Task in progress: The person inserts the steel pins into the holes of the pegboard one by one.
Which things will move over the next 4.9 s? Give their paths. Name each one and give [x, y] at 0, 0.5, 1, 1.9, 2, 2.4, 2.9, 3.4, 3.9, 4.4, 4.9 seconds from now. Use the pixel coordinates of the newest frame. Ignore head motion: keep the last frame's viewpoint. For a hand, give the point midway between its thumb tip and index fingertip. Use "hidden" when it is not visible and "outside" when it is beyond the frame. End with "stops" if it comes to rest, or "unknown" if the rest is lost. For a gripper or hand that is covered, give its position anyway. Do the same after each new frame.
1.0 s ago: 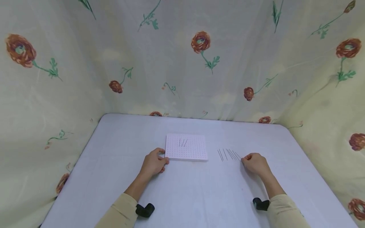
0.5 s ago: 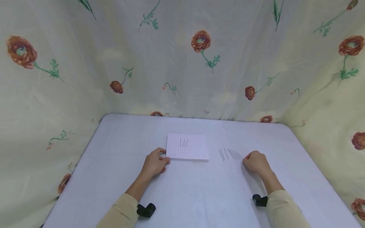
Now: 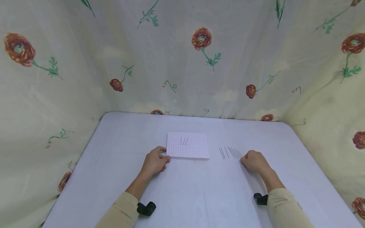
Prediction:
thin steel pin: [240, 153] [240, 153] [244, 153] [243, 149] [242, 149] [241, 150] [233, 145] [215, 143] [201, 140] [194, 139] [189, 141]
right hand: [245, 159] [246, 158] [249, 155] [248, 147] [248, 146] [246, 143] [235, 137] [219, 134] [205, 132] [197, 132] [194, 134]

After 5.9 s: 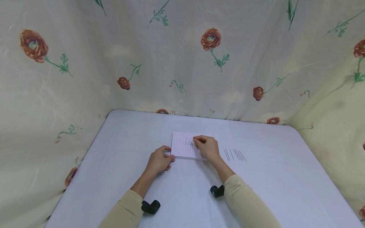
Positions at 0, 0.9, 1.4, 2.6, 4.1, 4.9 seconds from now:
thin steel pin: [243, 156] [243, 156] [243, 156] [242, 155] [250, 151] [246, 148]
right hand: [198, 138] [229, 141] [245, 149] [247, 161] [254, 150] [251, 146]

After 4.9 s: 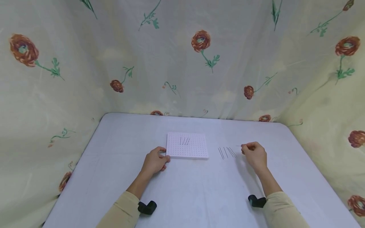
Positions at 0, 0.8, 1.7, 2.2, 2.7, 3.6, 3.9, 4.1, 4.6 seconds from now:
thin steel pin: [238, 146] [238, 148] [220, 143] [207, 141] [196, 141] [191, 141] stops
right hand: [244, 143] [241, 137] [224, 135] [211, 135] [202, 136] [196, 137] stops

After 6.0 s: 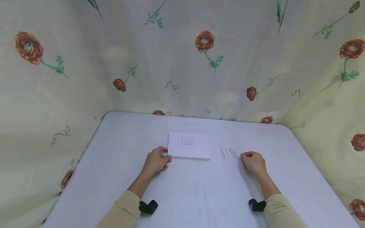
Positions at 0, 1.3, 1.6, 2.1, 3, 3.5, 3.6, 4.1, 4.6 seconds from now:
thin steel pin: [234, 153] [234, 153] [234, 153] [237, 153] [240, 152] [237, 152] [238, 152] [233, 149] [220, 145]
right hand: [243, 154] [240, 159] [240, 158] [242, 156] [245, 149] [243, 148] [243, 146] [237, 141] [225, 138]

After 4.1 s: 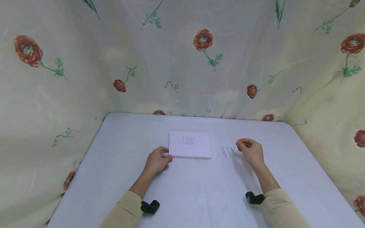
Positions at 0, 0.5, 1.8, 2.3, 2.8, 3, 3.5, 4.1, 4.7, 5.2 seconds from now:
thin steel pin: [234, 148] [221, 143] [197, 142] stops
right hand: [238, 140] [226, 137] [203, 135] [201, 136] [200, 138] [199, 137] [199, 138] [207, 140] [223, 142] [236, 147]

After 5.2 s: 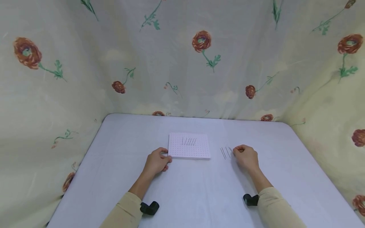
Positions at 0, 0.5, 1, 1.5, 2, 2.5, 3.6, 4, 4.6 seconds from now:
thin steel pin: [232, 151] [232, 151] [232, 151] [233, 151] [232, 151] [237, 151] [235, 148] [233, 149] [225, 145]
right hand: [235, 148] [240, 154] [240, 156] [239, 157] [240, 155] [242, 156] [241, 147] [238, 142] [229, 138]

